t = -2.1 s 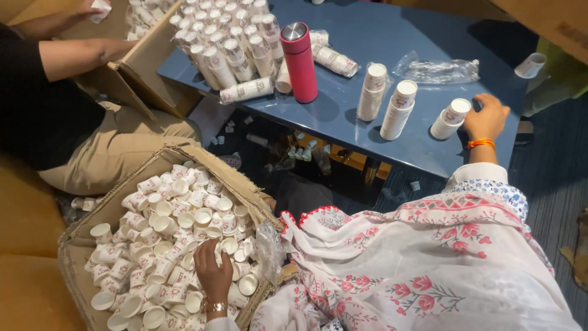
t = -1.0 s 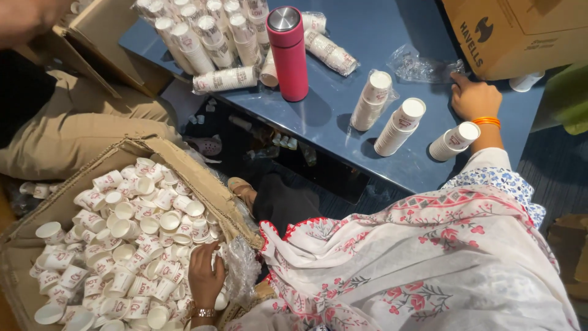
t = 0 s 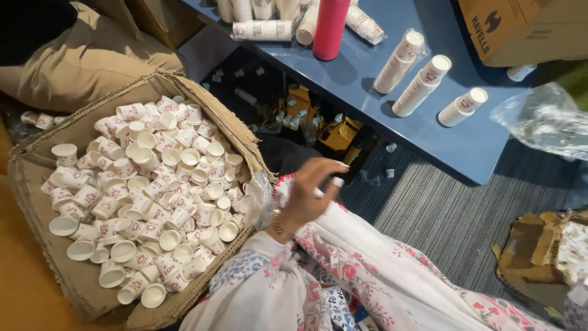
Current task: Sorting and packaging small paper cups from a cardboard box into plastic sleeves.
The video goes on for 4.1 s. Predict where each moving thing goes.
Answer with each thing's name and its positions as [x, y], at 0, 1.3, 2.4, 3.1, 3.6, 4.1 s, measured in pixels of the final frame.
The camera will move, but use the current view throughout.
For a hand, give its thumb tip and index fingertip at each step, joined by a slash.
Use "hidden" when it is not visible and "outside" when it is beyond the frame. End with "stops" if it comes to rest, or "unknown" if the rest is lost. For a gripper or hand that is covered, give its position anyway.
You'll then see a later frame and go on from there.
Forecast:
clear plastic sleeve: [544, 118] [383, 166] [378, 200] [452, 146] [506, 106] [522, 98]
left hand: [340, 185]/[346, 171] [352, 193]/[362, 175] [384, 161]/[383, 156] [414, 120]/[410, 131] [424, 110]/[429, 141] [431, 97]/[432, 104]
right hand: [570, 188]/[573, 190] [417, 163]/[418, 162] [385, 170]/[375, 156] [442, 140]/[441, 134] [460, 116]/[458, 115] [473, 93]/[470, 90]

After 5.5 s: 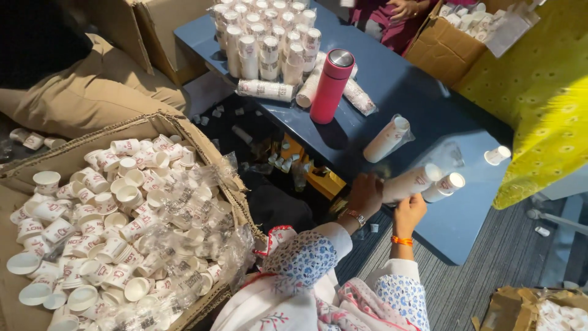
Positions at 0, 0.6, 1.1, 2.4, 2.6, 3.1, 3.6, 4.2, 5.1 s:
clear plastic sleeve: [418, 177] [383, 260] [344, 257] [373, 211] [411, 156] [411, 160] stops
tall stack of paper cups: [410, 183] [383, 260] [344, 260] [373, 211] [411, 156] stops
bunch of clear plastic sleeves: [195, 225] [195, 225] [195, 225] [195, 225] [195, 225] [195, 225] [186, 239] [233, 260] [205, 222]
left hand: [382, 181]/[377, 180] [386, 199]/[385, 203] [358, 213]/[358, 212] [308, 203]/[315, 200] [206, 229]/[210, 219] [174, 261]/[158, 251] [182, 263]/[177, 269] [227, 248]/[224, 233] [190, 276]/[167, 256]
right hand: [407, 193]/[405, 188] [385, 213]/[382, 214] [358, 217]/[360, 219] [359, 204]/[371, 189] [384, 167]/[399, 167] [297, 200]/[304, 190] [209, 262]/[198, 251] [227, 259]/[221, 255] [199, 249]/[201, 245]

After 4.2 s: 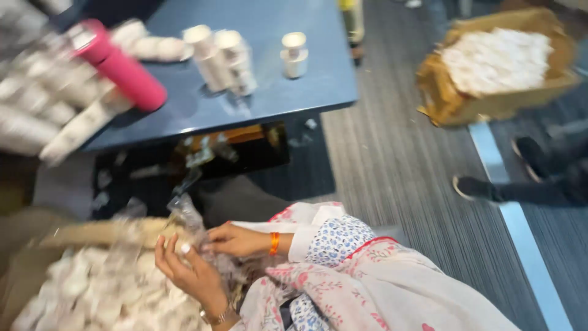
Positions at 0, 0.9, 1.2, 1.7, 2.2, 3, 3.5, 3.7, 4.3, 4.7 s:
bunch of clear plastic sleeves: [207, 248] [159, 238] [159, 238] [166, 262] [132, 262] [154, 238] [112, 278] [98, 288] stops
left hand: [190, 244]/[178, 235] [194, 285]/[162, 287] [208, 301]/[164, 296] [133, 319]/[126, 320] [138, 298]/[117, 292] [202, 261]/[203, 260] [113, 323]/outside [185, 272]/[172, 260] [196, 271]/[171, 265] [186, 279]/[159, 282]
right hand: [205, 251]/[200, 251] [186, 261]/[186, 256] [189, 273]/[185, 268] [208, 261]/[203, 257] [184, 252]/[177, 248] [217, 270]/[215, 264] [202, 248]/[170, 236] [200, 242]/[185, 236] [209, 251]/[179, 249] [210, 239]/[185, 233]

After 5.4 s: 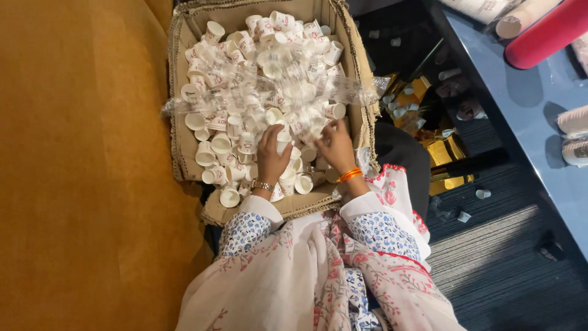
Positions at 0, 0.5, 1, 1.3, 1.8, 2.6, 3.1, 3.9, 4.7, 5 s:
stack of paper cups: hidden [300, 149] [322, 143] [315, 140] [310, 154] [309, 141] [306, 144] [305, 142] [293, 137] [293, 134]
left hand: [291, 144]/[281, 126] [300, 162]/[291, 128] [300, 139]/[306, 133] [312, 141]/[309, 136] [293, 149]/[289, 146] [295, 139]/[294, 120] [291, 145]/[299, 134] [287, 120]/[282, 115] [281, 132]/[282, 121] [269, 128]/[270, 108]
right hand: [319, 140]/[322, 132] [296, 164]/[300, 159] [314, 149]/[326, 137] [311, 155]/[318, 123] [309, 163]/[307, 140] [308, 152]/[316, 132] [305, 153]/[305, 128] [302, 155]/[303, 130] [303, 155]/[303, 126] [302, 148]/[310, 116]

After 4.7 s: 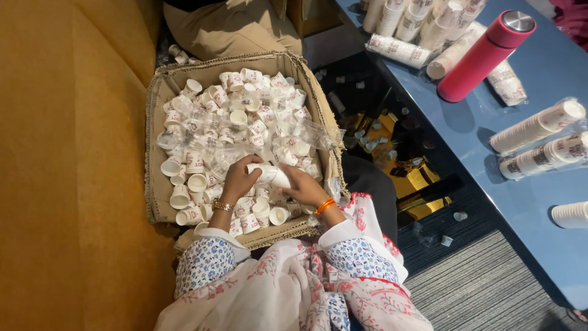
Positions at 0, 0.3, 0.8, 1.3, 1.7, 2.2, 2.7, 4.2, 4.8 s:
stack of paper cups: [270, 175] [270, 172] [272, 174] [276, 172] [320, 177] [565, 204] [552, 202] stops
short stack of paper cups: hidden hidden hidden hidden hidden hidden hidden [285, 188] outside
left hand: [260, 171]/[260, 160] [248, 167]/[248, 149] [250, 163]/[254, 158] [256, 167]/[267, 172] [280, 185]/[284, 183] [289, 219]/[298, 198] [284, 212]/[284, 197] [278, 188]/[279, 169] [284, 206]/[286, 186]
right hand: [281, 191]/[280, 163] [280, 184]/[285, 154] [281, 189]/[277, 171] [293, 173]/[284, 160] [304, 195]/[305, 173] [522, 195]/[547, 203] [514, 210]/[546, 215] [279, 199]/[287, 178] outside

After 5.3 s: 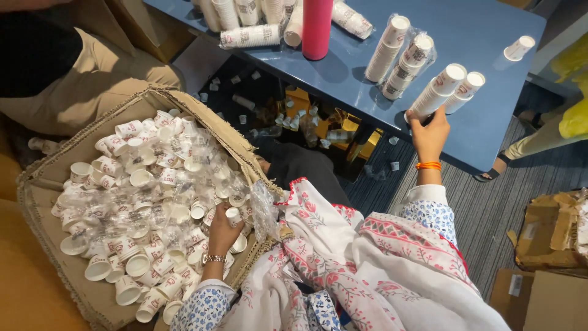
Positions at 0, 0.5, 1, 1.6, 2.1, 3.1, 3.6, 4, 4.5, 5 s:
bunch of clear plastic sleeves: [161, 200] [170, 180] [161, 188] stops
stack of paper cups: [435, 94] [433, 94] [433, 94] [433, 94] [433, 94] [431, 102] [317, 210] [300, 212] [317, 198] [407, 75]
short stack of paper cups: [449, 79] [448, 78] [448, 78] [448, 78] [448, 78] [448, 94] [312, 238] [308, 238] [320, 219] [416, 63]
clear plastic sleeve: hidden hidden [195, 180] [320, 172] [356, 194] [441, 102] [320, 210] [305, 210] [322, 199] [411, 76]
left hand: [243, 220]/[227, 204] [215, 200]/[196, 187] [210, 192]/[206, 184] [271, 192]/[266, 181] [379, 148]/[382, 144] [393, 113]/[391, 115] [315, 151]/[316, 151] [279, 156]/[274, 155] [310, 155]/[308, 150] [210, 176]/[204, 169]
right hand: [410, 111]/[430, 105] [375, 155]/[383, 146] [325, 167]/[324, 163] [370, 154]/[371, 138] [389, 150]/[383, 151] [415, 126]/[419, 126] [329, 149]/[335, 145] [298, 177]/[297, 169] [316, 185]/[311, 163] [382, 96]/[405, 79]

